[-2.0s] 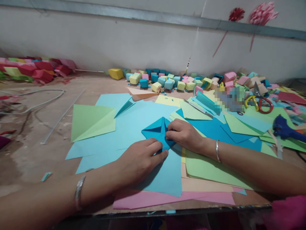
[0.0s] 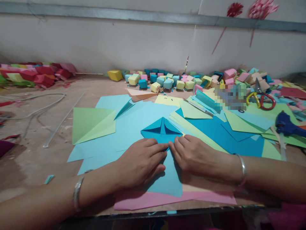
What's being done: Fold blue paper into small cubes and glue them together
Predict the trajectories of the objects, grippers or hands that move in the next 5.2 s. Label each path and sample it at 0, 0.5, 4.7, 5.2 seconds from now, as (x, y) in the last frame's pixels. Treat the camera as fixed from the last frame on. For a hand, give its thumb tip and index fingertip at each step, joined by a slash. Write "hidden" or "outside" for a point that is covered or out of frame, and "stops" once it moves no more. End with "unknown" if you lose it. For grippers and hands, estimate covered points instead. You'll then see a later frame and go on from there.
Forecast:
left hand: (165, 167)/(167, 158) (168, 174)/(166, 159) unknown
right hand: (176, 149)/(176, 150) (184, 150)/(190, 155) (183, 151)/(184, 156) (182, 148)/(181, 150)

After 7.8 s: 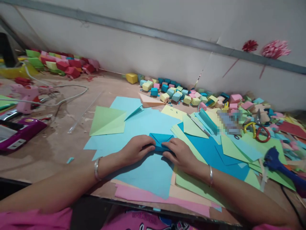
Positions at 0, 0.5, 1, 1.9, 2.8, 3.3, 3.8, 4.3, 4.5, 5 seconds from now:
folded dark blue paper: (161, 142) (161, 142) (160, 143) (160, 141) (159, 145) (159, 153) (162, 140) (162, 142) stops
left hand: (154, 147)/(153, 149) (152, 144)/(154, 145) (152, 144)/(152, 146) (151, 140)/(154, 136) (152, 147)/(156, 136) (154, 153)/(154, 148) (159, 143)/(154, 144) (159, 141)/(157, 144) stops
right hand: (164, 153)/(162, 146) (168, 144)/(169, 146) (167, 149)/(166, 147) (168, 142)/(166, 140) (167, 143)/(166, 132) (167, 146)/(166, 144) (171, 140)/(172, 140) (169, 142)/(169, 138) (167, 143)/(170, 143) (167, 143)/(167, 141)

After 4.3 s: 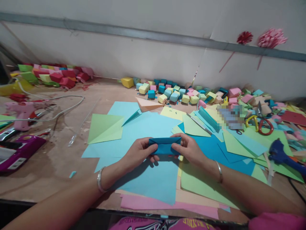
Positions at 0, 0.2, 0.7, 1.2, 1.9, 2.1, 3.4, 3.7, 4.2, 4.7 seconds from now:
folded dark blue paper: (164, 146) (165, 147) (165, 147) (164, 147) (164, 143) (164, 139) (164, 120) (167, 124) (171, 127) (172, 127)
left hand: (161, 146)/(159, 148) (162, 148)/(160, 150) (162, 148)/(161, 149) (156, 146)/(160, 143) (153, 144)/(159, 141) (153, 137)/(157, 134) (166, 123)/(169, 123) (168, 127)/(172, 126) (170, 134)/(173, 132) (169, 132)/(173, 132)
right hand: (171, 145)/(171, 141) (169, 147)/(172, 146) (169, 147)/(169, 144) (175, 147)/(168, 145) (175, 147)/(173, 145) (178, 145)/(173, 144) (174, 120)/(168, 118) (173, 122)/(169, 122) (176, 124)/(176, 130) (175, 122)/(177, 122)

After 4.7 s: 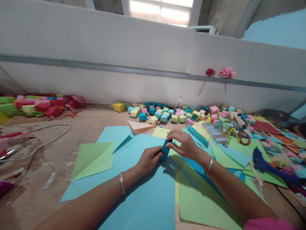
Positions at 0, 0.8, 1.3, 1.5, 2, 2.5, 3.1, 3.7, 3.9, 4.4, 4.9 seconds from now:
folded dark blue paper: (165, 149) (167, 149) (167, 150) (167, 151) (166, 147) (166, 147) (162, 151) (163, 152) (163, 152) (164, 158) (163, 158)
left hand: (163, 154)/(167, 154) (166, 153)/(167, 154) (165, 152)/(167, 153) (165, 154)/(168, 152) (164, 149)/(161, 151) (161, 150)/(162, 150) (160, 148)/(160, 146) (159, 147)/(162, 147) (160, 145)/(165, 144) (164, 148)/(164, 151) (160, 150)/(160, 152)
right hand: (168, 144)/(169, 144) (170, 141)/(171, 141) (168, 140)/(168, 143) (168, 142)/(168, 146) (164, 151)/(166, 144) (165, 151)/(165, 147) (166, 151)/(164, 148) (166, 148)/(165, 146) (167, 147)/(165, 146) (169, 147)/(166, 150) (166, 148)/(165, 150)

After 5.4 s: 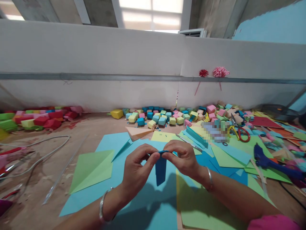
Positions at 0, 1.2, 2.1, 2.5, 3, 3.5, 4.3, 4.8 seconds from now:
folded dark blue paper: (161, 167) (162, 158) (155, 141) (160, 143) (164, 148) (166, 148) (162, 144) (163, 145)
left hand: (159, 154)/(158, 158) (163, 157)/(161, 160) (160, 151)/(160, 151) (159, 150)/(158, 149) (157, 151)/(159, 149) (154, 151)/(159, 149) (158, 148)/(158, 150) (162, 152)/(162, 148)
right hand: (162, 154)/(164, 157) (166, 157)/(169, 165) (160, 152)/(161, 154) (173, 142)/(166, 141) (174, 150)/(171, 150) (175, 148)/(174, 155) (170, 147)/(169, 147) (168, 147)/(169, 139)

